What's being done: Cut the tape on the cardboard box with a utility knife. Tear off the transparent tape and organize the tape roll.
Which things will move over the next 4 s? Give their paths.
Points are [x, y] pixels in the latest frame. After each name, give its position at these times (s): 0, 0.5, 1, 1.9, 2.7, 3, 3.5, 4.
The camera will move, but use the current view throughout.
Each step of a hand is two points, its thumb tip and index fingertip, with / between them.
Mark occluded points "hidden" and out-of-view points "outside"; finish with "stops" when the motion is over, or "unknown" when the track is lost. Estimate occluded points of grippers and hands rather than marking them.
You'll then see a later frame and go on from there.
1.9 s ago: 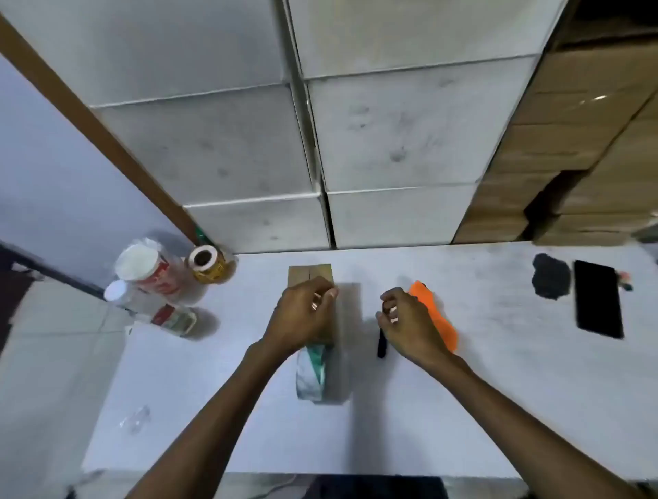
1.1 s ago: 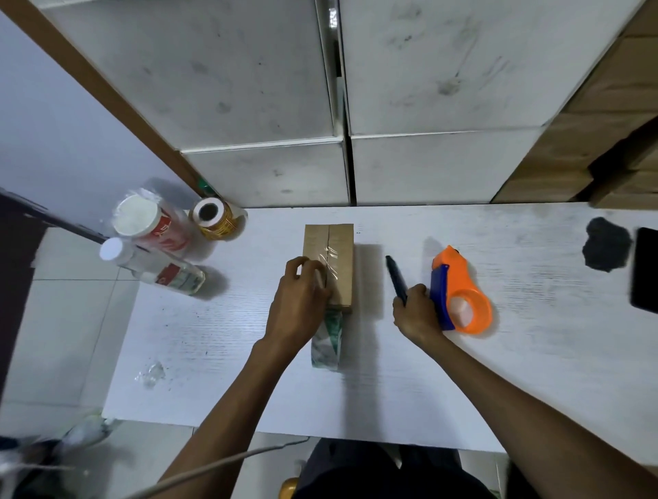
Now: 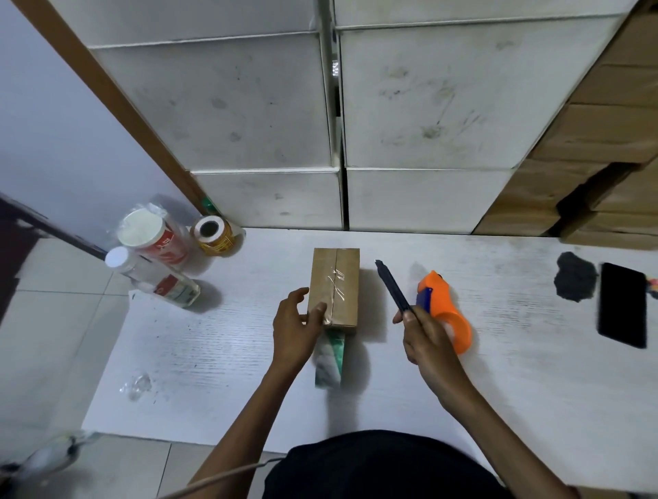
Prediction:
black utility knife: [396, 292] [394, 297] [388, 311] [341, 351] [386, 356] [407, 344] [390, 339] [390, 345]
left hand: [321, 303]/[306, 288] [321, 300]/[307, 298] [331, 370]/[321, 289] [327, 374]/[324, 295] [327, 375]/[325, 295] [327, 384]/[326, 294] [329, 380]/[317, 330] [328, 401]/[328, 335]
right hand: [408, 312]/[395, 324] [405, 312]/[404, 337] [405, 321]/[411, 347] [361, 347]/[368, 346] [406, 357]/[409, 360] [432, 352]/[433, 356] [401, 347]/[412, 336] [334, 377]/[344, 385]

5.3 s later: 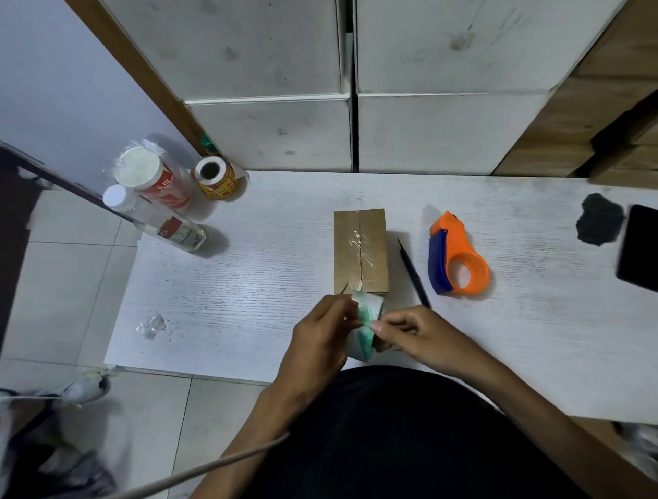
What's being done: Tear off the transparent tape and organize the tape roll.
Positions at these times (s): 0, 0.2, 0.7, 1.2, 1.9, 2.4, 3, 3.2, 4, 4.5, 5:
small brown cardboard box: [361, 251] [361, 251] [348, 248] [370, 216] stops
clear tape roll with green print: [364, 325] [366, 329] [354, 327] [328, 347] [362, 278] [363, 283] [371, 271] [376, 268] [376, 266] [376, 269] [371, 278]
left hand: [345, 319]/[352, 312] [346, 329]/[357, 324] [348, 353]/[347, 338] [308, 357]/[321, 349] [343, 262]/[342, 264] [328, 273]/[336, 279] [367, 273]/[362, 275] [371, 270]/[366, 270] [386, 281]/[353, 248] [393, 281]/[329, 225] [360, 273]/[335, 214]
right hand: [370, 324]/[373, 341] [383, 264]/[394, 259] [350, 255]/[369, 257] [373, 216]/[387, 227] [355, 295]/[359, 291] [350, 288]/[361, 288] [384, 281]/[364, 259] [386, 278]/[368, 254] [387, 285]/[363, 255] [383, 281]/[373, 250] [381, 282]/[367, 253]

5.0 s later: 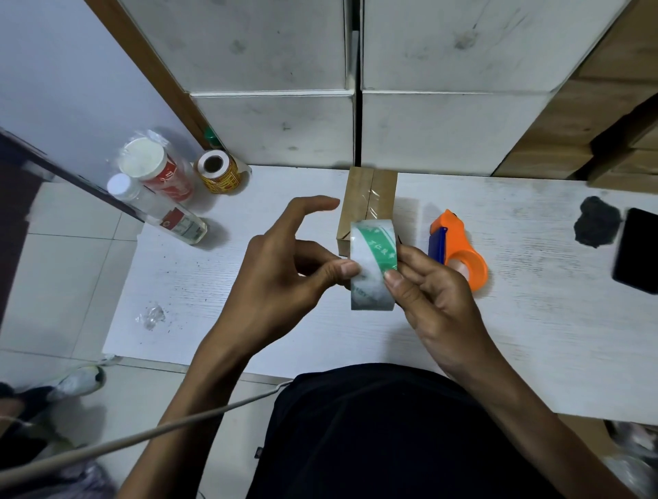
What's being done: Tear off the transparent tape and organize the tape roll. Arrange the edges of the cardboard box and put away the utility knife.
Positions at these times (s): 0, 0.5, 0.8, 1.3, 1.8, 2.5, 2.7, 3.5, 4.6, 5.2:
small brown cardboard box: [368, 203] [368, 203] [368, 203] [368, 203] [368, 203] [368, 203] [368, 203] [373, 202] [370, 202] [349, 200]
black utility knife: [427, 262] [427, 262] [427, 262] [427, 262] [427, 262] [427, 262] [427, 262] [427, 262] hidden [414, 259]
clear tape roll with green print: [373, 264] [375, 264] [364, 276] [357, 295] [370, 281] [544, 236] [533, 256] stops
left hand: [362, 261]/[339, 204] [380, 283]/[340, 205] [378, 283]/[349, 228] [359, 274]/[356, 262] [367, 253]/[364, 245] [352, 270]/[352, 257] [352, 266]/[348, 253] [350, 232]/[346, 222] [363, 242]/[358, 233] [339, 241]/[338, 228]
right hand: [382, 271]/[369, 242] [377, 297]/[370, 245] [371, 304]/[359, 261] [365, 318]/[350, 276] [374, 298]/[362, 265] [530, 264]/[534, 248] [521, 281]/[522, 268] [375, 236]/[373, 224] [376, 243]/[372, 232] [418, 287]/[433, 254]

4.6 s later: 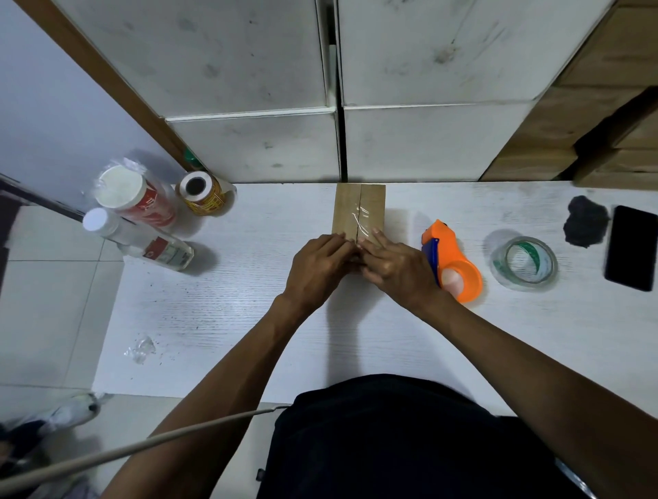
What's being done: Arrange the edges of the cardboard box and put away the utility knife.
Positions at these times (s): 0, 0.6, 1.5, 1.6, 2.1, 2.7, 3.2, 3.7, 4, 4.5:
small brown cardboard box: [359, 224] [337, 221] [319, 227] [319, 227] [319, 227] [319, 227] [319, 227] [319, 227] [319, 227] [323, 230]
black utility knife: hidden [407, 281] [413, 254] [409, 247] [410, 230] [413, 233] [407, 233] [412, 239] [401, 248] [398, 254]
left hand: [354, 260]/[349, 252] [330, 261]/[328, 247] [362, 255]/[364, 243] [387, 241]/[399, 248] [397, 232]/[419, 249] [401, 249]/[422, 246] [399, 249]/[415, 238] [343, 219]/[336, 194] [295, 189]/[280, 161] [318, 278]/[326, 236]
right hand: [368, 260]/[363, 249] [413, 301]/[426, 266] [417, 268]/[392, 270] [411, 261]/[386, 266] [406, 254]/[380, 263] [410, 254]/[381, 254] [401, 257]/[389, 251] [408, 265]/[405, 264] [398, 271]/[399, 277] [447, 258]/[449, 248]

